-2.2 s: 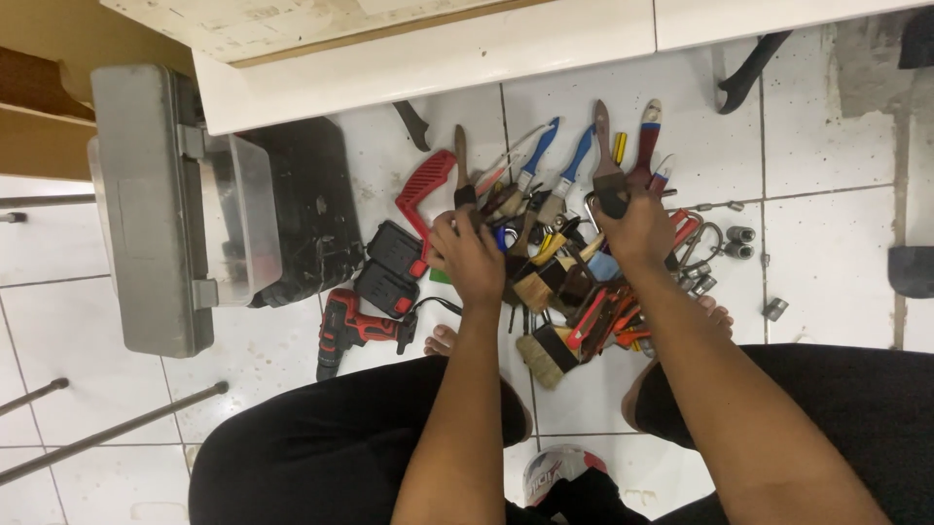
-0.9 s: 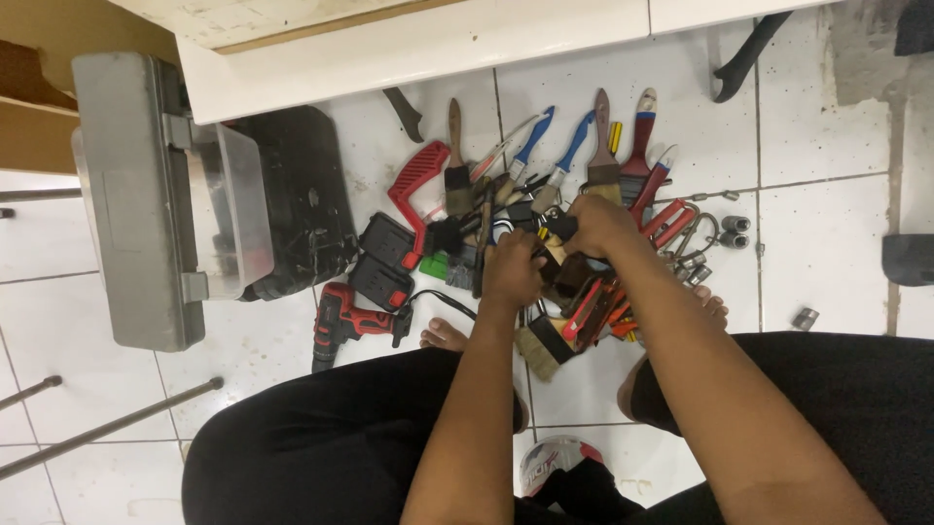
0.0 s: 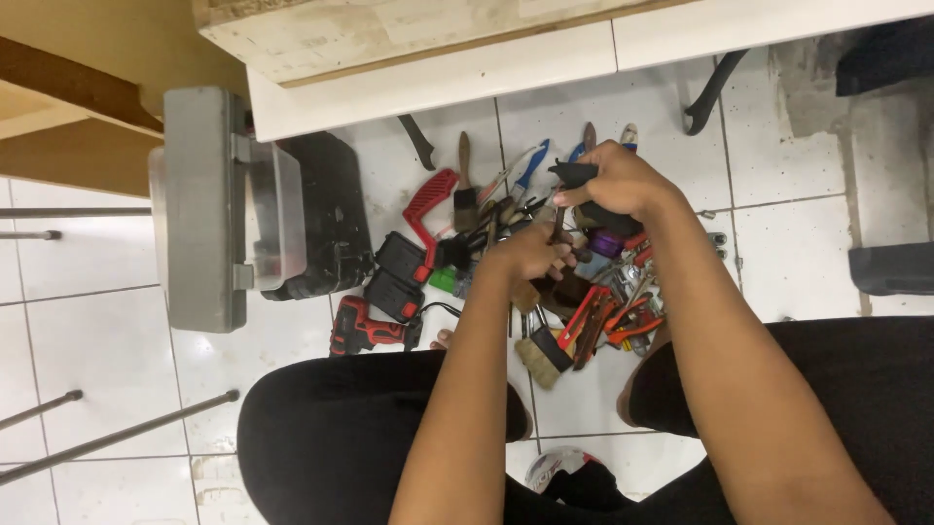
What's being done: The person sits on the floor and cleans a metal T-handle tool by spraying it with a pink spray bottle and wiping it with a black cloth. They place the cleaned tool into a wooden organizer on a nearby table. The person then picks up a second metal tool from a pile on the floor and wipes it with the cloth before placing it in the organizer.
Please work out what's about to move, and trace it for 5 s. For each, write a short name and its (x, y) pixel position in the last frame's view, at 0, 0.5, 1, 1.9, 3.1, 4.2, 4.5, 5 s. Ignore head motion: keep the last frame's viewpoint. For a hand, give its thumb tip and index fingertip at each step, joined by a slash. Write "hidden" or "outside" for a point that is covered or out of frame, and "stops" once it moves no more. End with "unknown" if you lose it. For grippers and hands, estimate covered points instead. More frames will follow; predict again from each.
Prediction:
black cloth: (595, 201) (612, 175) (571, 211) (569, 242) (577, 259) (563, 241) (570, 237) (633, 178)
dark Y-shaped socket wrench: (558, 227) (543, 213) (545, 238) (542, 211) hidden hidden hidden (548, 264)
left hand: (567, 249)/(574, 247) (553, 232)/(539, 241) (561, 277)/(558, 313) (554, 296)/(550, 312) (580, 308)/(543, 343) (555, 325)/(561, 334) (568, 328)/(596, 338) (562, 291)/(550, 337)
right hand: (552, 199)/(560, 190) (529, 171)/(552, 159) (580, 213)/(565, 148) (537, 253)/(520, 206) (554, 260)/(528, 225) (531, 277)/(529, 236) (558, 231)/(544, 230) (651, 157)/(615, 177)

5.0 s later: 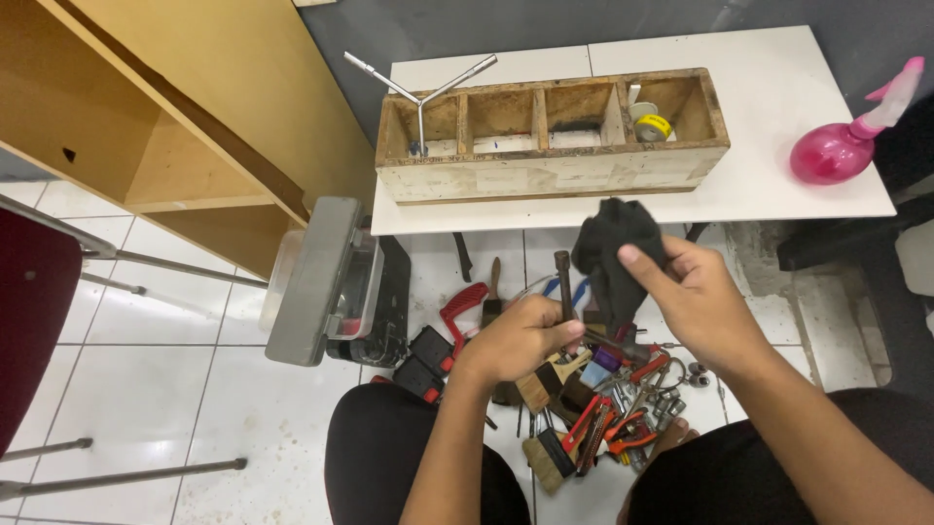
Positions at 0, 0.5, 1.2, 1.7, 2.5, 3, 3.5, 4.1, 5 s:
black cloth: (616, 255) (580, 277) (624, 247) (597, 280) (618, 306) (631, 271) (623, 312) (626, 267) (627, 256)
dark Y-shaped socket wrench: (568, 309) (576, 316) (589, 325) (584, 311) (577, 288) (552, 279) (566, 282) (536, 266) (519, 243)
left hand: (575, 327)/(566, 357) (573, 362)/(603, 354) (593, 342)/(581, 369) (585, 343)/(580, 360) (559, 296)/(560, 322) (534, 282)/(536, 315) (547, 286)/(545, 318) (519, 271)/(525, 308) (502, 253)/(513, 296)
right hand: (624, 243)/(607, 256) (581, 277)/(573, 305) (649, 230)/(621, 225) (583, 278)/(572, 286) (596, 321)/(586, 309) (622, 287)/(612, 280) (601, 318)/(588, 305) (624, 291)/(619, 267) (613, 280)/(614, 248)

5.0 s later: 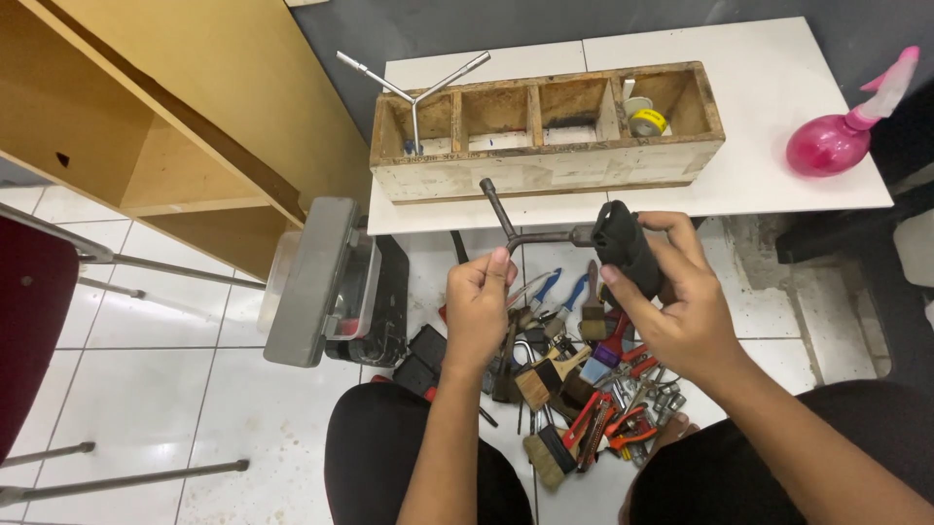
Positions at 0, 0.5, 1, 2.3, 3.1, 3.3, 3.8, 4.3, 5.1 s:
black cloth: (625, 251) (636, 261) (662, 222) (621, 257) (650, 255) (675, 229) (664, 246) (701, 222) (640, 243)
dark Y-shaped socket wrench: (517, 239) (515, 240) (504, 238) (592, 283) (650, 334) (633, 323) (597, 270) (571, 254) (623, 297)
left hand: (499, 250)/(511, 293) (501, 252)/(509, 299) (488, 247)/(502, 296) (575, 277)/(572, 326) (618, 316)/(591, 358) (619, 318)/(571, 353) (599, 288)/(548, 243) (561, 272)/(577, 301) (603, 325)/(600, 335)
right hand: (610, 275)/(611, 243) (623, 262)/(613, 247) (670, 215)/(646, 217) (649, 235)/(588, 247) (622, 247)/(619, 233) (664, 218)/(670, 189) (643, 223)/(643, 221) (724, 203)/(703, 187) (622, 236)/(615, 241)

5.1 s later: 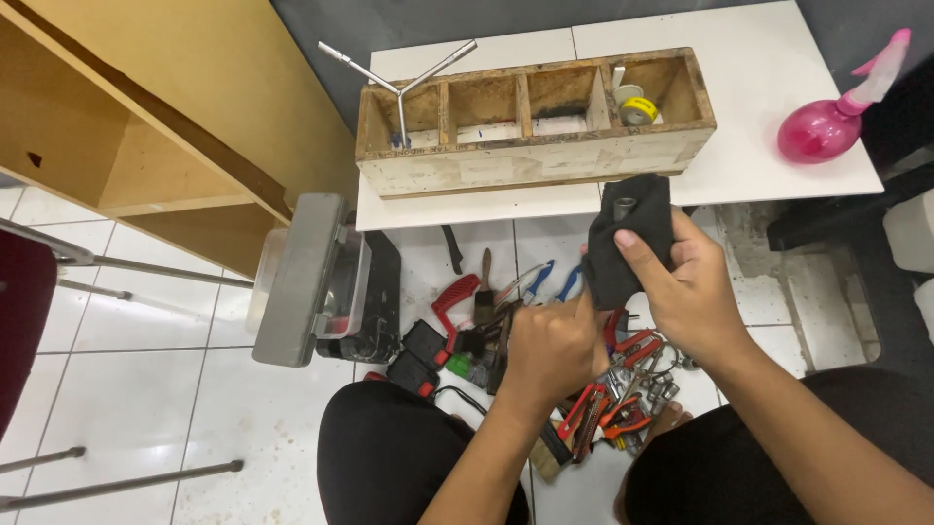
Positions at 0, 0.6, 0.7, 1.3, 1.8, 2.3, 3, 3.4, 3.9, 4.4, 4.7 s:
black cloth: (629, 238) (650, 218) (633, 233) (643, 241) (658, 252) (629, 249) (630, 280) (612, 284) (625, 262) (623, 272) (611, 253)
dark Y-shaped socket wrench: (613, 292) (620, 294) (621, 296) (616, 295) (606, 305) (618, 310) (566, 267) (555, 266) (546, 249) (560, 285) (535, 267)
left hand: (594, 321)/(591, 331) (590, 313)/(588, 317) (587, 310)/(585, 314) (591, 300)/(577, 321) (594, 308)/(576, 333) (595, 314)/(594, 334) (549, 284)/(551, 304) (536, 278)/(539, 304) (538, 269)/(554, 290) (529, 259)/(541, 257) (493, 251)/(507, 256)
right hand: (611, 230)/(604, 236) (651, 205)/(634, 205) (621, 225)/(609, 228) (632, 237)/(643, 231) (650, 227)/(652, 243) (621, 242)/(601, 234) (625, 303)/(602, 272) (610, 294)/(589, 262) (607, 243)/(596, 244) (608, 246)/(599, 259) (624, 240)/(592, 246)

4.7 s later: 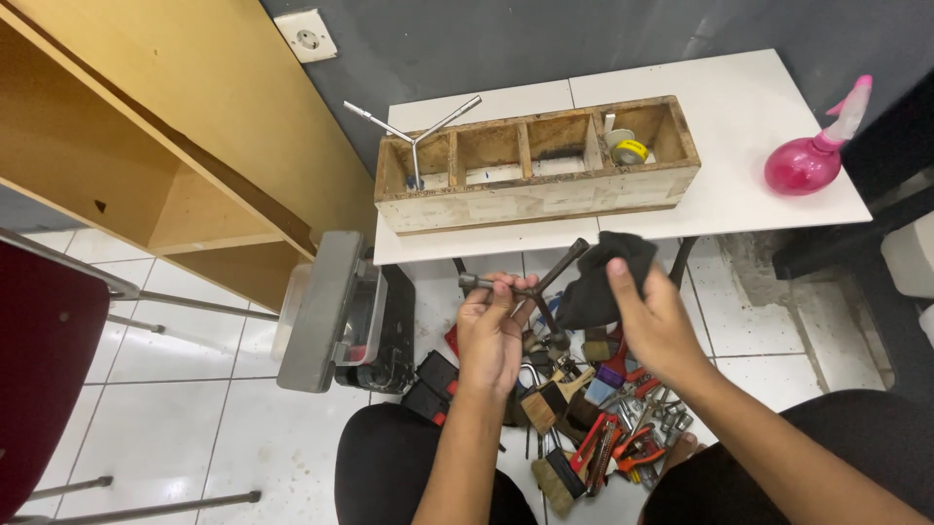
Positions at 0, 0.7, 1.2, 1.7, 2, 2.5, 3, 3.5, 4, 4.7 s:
black cloth: (603, 279) (573, 325) (638, 290) (509, 298) (442, 233) (410, 137) (411, 148) (417, 142) (530, 279) (616, 415)
dark Y-shaped socket wrench: (536, 293) (544, 303) (511, 295) (477, 281) (429, 222) (405, 139) (408, 152) (406, 150) (399, 161) hidden
wide paintbrush with pale wooden handle: (553, 398) (553, 398) (553, 398) (553, 398) (553, 398) (553, 398) (553, 398) (553, 398) (553, 398) (570, 382)
left hand: (497, 279)/(510, 283) (505, 285)/(516, 291) (481, 276)/(495, 279) (469, 281)/(479, 272) (389, 272)/(379, 238) (482, 321)/(439, 278) (484, 325)/(452, 281) (487, 333)/(461, 294) (507, 337)/(493, 322) (556, 407)/(553, 374)
right hand: (612, 267)/(586, 273) (551, 332)/(539, 327) (598, 302)/(612, 258) (515, 309)/(497, 287) (457, 239)/(436, 224) (428, 145)/(432, 147) (434, 157)/(430, 153) (423, 147)/(427, 150) (483, 281)/(494, 294) (590, 404)/(602, 400)

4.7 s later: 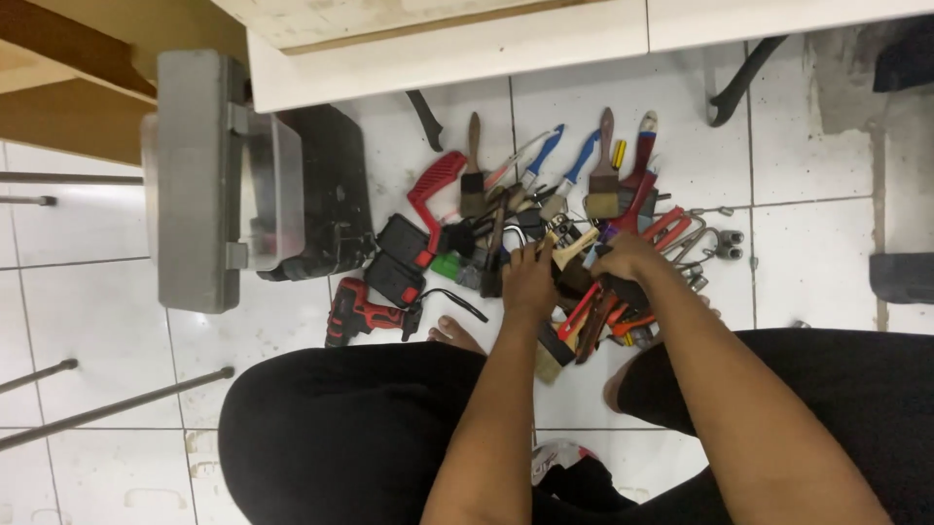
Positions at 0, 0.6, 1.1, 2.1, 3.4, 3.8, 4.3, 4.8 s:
black cloth: (620, 284) (616, 290) (613, 250) (584, 223) (627, 228) (653, 220) (654, 212) (680, 235)
wide paintbrush with pale wooden handle: (569, 251) (547, 228) (571, 230) (599, 184) (617, 180) stops
red and purple paintbrush with blue bristles: (616, 227) (616, 227) (616, 227) (616, 227) (621, 237) (628, 227) (598, 225) (597, 225)
red utility knife: (578, 311) (578, 311) (578, 311) (578, 311) (590, 278) (579, 257) (543, 208) (558, 197)
small paintbrush with yellow wooden handle: hidden hidden hidden (537, 218) (605, 181) stops
left hand: (550, 283)/(548, 242) (554, 239)/(537, 231) (507, 222)/(498, 203) (542, 253)/(543, 236) (562, 302)/(568, 279) (555, 276)/(555, 265) (544, 256)/(526, 231) (572, 250)/(570, 247)
right hand: (592, 274)/(605, 266) (581, 273)/(601, 263) (592, 220)/(605, 225) (576, 238)/(573, 221) (598, 221)/(642, 222) (635, 204)/(655, 204) (643, 204)/(654, 196) (668, 217)/(699, 218)

